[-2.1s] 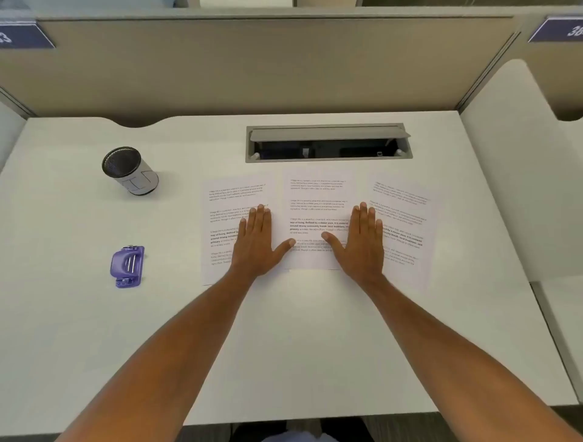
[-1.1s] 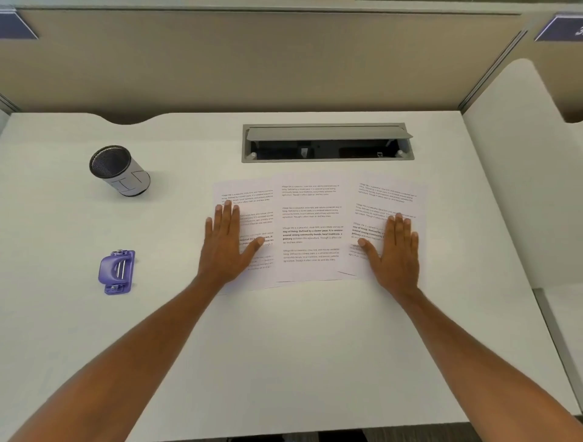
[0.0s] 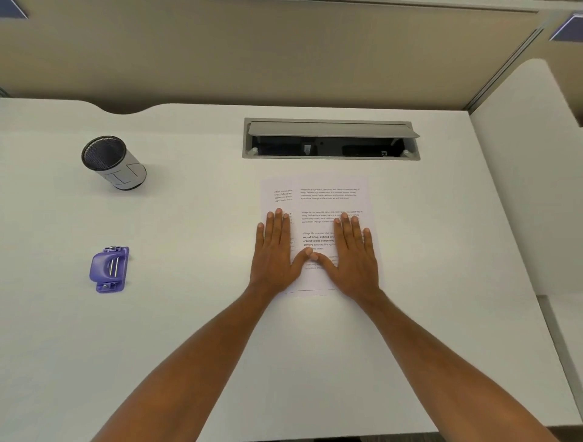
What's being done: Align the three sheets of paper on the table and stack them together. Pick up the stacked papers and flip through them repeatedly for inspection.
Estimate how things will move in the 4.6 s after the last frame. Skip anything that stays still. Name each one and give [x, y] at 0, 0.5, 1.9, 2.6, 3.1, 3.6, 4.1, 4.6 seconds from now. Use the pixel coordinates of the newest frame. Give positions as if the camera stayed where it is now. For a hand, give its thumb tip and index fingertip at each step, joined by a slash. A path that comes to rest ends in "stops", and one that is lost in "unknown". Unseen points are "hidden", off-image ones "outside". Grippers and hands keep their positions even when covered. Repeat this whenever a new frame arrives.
printed paper sheets: [319, 233] [314, 235] [307, 238] [311, 236] [307, 235] [304, 198] [314, 211] [315, 211]
left hand: [306, 249]/[282, 217] [294, 256]/[285, 224] [273, 264]/[274, 249] [275, 267]/[274, 252] [269, 238]/[265, 233] [268, 205]/[268, 192] [276, 204]/[271, 189] [280, 208]/[273, 192]
right hand: [316, 253]/[342, 220] [332, 246]/[350, 223] [338, 256]/[358, 245] [343, 237]/[348, 234] [345, 242]/[347, 233] [349, 227]/[348, 211] [341, 212]/[346, 198] [337, 217]/[344, 201]

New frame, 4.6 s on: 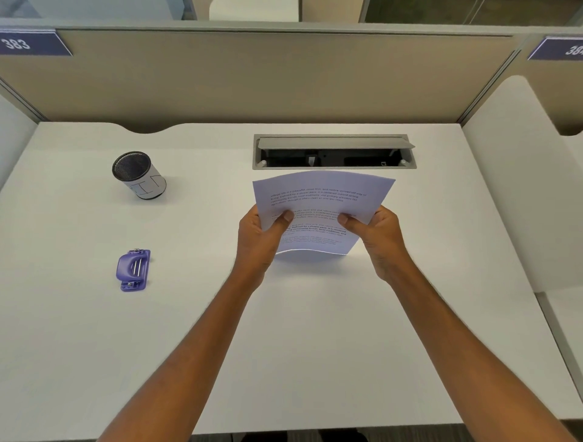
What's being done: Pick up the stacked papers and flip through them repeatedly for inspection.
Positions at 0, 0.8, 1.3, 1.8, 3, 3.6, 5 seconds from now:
printed paper sheets: [319, 211] [284, 180] [298, 190] [309, 229] [306, 235] [287, 211] [295, 221]
left hand: [288, 208]/[282, 194] [266, 205]/[258, 189] [259, 210]/[255, 199] [255, 215]/[261, 214] [263, 237]/[260, 227] [245, 230]/[237, 213] [276, 222]/[270, 206]
right hand: [339, 216]/[345, 201] [355, 223]/[359, 203] [351, 217]/[356, 199] [364, 227]/[363, 208] [340, 242]/[348, 229] [356, 232]/[360, 225] [318, 222]/[321, 206]

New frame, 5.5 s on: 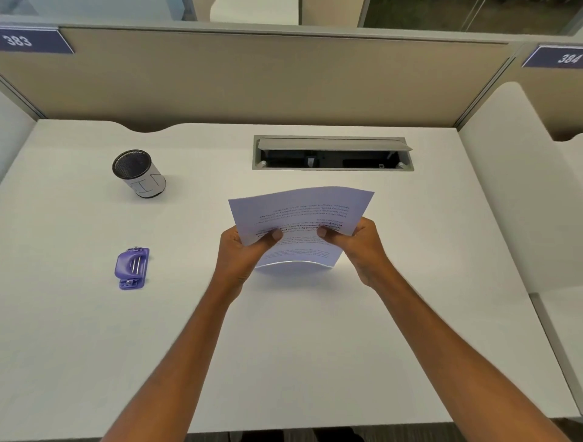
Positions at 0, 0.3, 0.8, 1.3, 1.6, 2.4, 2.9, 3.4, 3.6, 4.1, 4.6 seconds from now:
printed paper sheets: [299, 226] [296, 218] [263, 182] [292, 196] [303, 223] [302, 240] [291, 220] [300, 194] [303, 196] [306, 244] [300, 252]
left hand: [278, 228]/[272, 213] [273, 220]/[266, 204] [253, 210]/[241, 191] [231, 210]/[233, 194] [247, 219]/[248, 209] [262, 240]/[259, 229] [246, 228]/[241, 210] [264, 233]/[263, 219] [268, 238]/[268, 224] [274, 239]/[278, 235] [266, 244]/[270, 243]
right hand: [317, 231]/[320, 216] [322, 235]/[322, 220] [334, 228]/[335, 216] [341, 220]/[346, 203] [352, 222]/[354, 206] [343, 247]/[346, 230] [351, 240]/[351, 228] [314, 224]/[319, 206] [316, 220]/[320, 204] [326, 246]/[324, 231] [322, 248]/[322, 238]

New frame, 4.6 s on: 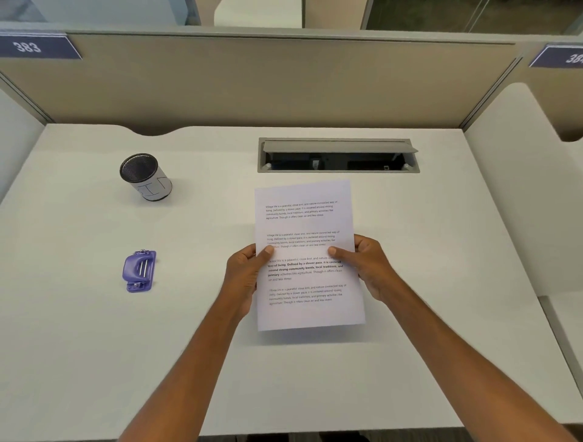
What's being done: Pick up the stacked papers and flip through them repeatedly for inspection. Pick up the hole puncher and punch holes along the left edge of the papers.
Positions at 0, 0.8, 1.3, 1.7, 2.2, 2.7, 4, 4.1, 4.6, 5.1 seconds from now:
printed paper sheets: [307, 255] [303, 252] [301, 253] [311, 253] [345, 261] [355, 266] [342, 263] stops
purple hole puncher: [139, 271] [139, 271] [145, 272] [187, 265] [262, 259] [292, 261] stops
left hand: [273, 247]/[277, 246] [133, 255]/[132, 250] [138, 266]/[139, 260] [179, 259]/[181, 251] [255, 251]/[254, 244] [288, 253]/[286, 248] [287, 254]/[282, 251] stops
right hand: [329, 251]/[329, 240] [322, 248]/[324, 240] [322, 250]/[323, 242] [333, 249]/[334, 240] [367, 259]/[365, 249] [375, 263]/[374, 255] [360, 260]/[360, 252] [358, 260]/[358, 253] stops

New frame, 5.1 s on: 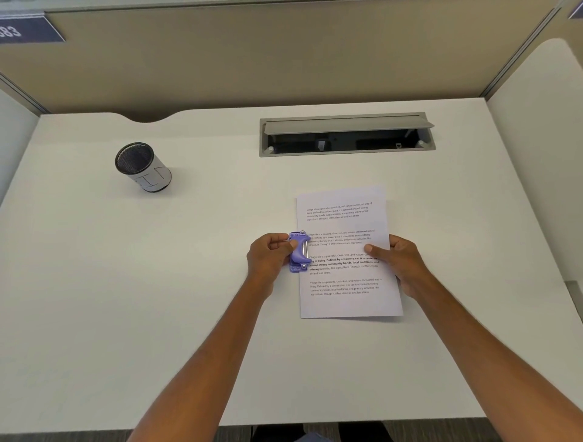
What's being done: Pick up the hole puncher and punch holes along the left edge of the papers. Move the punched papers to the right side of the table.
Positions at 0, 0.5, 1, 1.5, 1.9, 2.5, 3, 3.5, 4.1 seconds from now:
left hand: [293, 243]/[286, 241] [299, 242]/[288, 241] [303, 246]/[281, 255] [298, 250]/[279, 255] [297, 249]/[282, 257] [308, 237]/[294, 246] [355, 321]/[346, 284] [354, 327]/[342, 285] [352, 324]/[342, 284]
right hand: [364, 249]/[366, 241] [363, 242]/[370, 241] [391, 245]/[398, 242] [392, 245]/[394, 248] [389, 245]/[391, 248] [389, 251]/[395, 247] [388, 282]/[398, 273] [381, 277]/[397, 269] [380, 258]/[381, 253]

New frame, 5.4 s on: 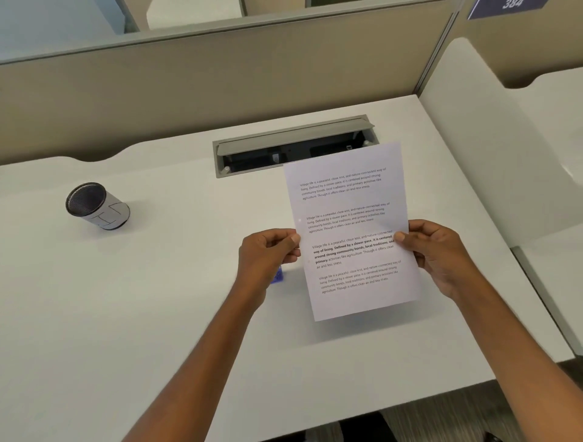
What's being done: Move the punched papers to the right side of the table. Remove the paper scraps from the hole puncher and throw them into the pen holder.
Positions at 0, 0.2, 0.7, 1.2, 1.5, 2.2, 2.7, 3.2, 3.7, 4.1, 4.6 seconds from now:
printed paper sheets: [353, 231] [365, 226] [411, 214] [428, 202] stops
purple hole puncher: [275, 273] [275, 273] [275, 273] [275, 273] [275, 273] [275, 273] [275, 273] [267, 263] [268, 262] [270, 263] [261, 261]
left hand: [293, 239]/[296, 236] [307, 233]/[309, 232] [362, 215]/[363, 217] [390, 203]/[392, 205] [394, 202]/[394, 204] [385, 190]/[374, 209] [286, 223]/[282, 228] [262, 260]/[261, 264] [265, 260]/[267, 270] [270, 256]/[270, 268] [257, 258]/[261, 260]
right hand: [395, 237]/[396, 229] [407, 232]/[408, 223] [442, 210]/[447, 201] [462, 195]/[464, 184] [462, 195]/[471, 180] [450, 195]/[461, 186] [341, 224]/[344, 219] [280, 261]/[277, 265] [281, 260]/[277, 269] [283, 259]/[277, 267] [272, 255]/[267, 263]

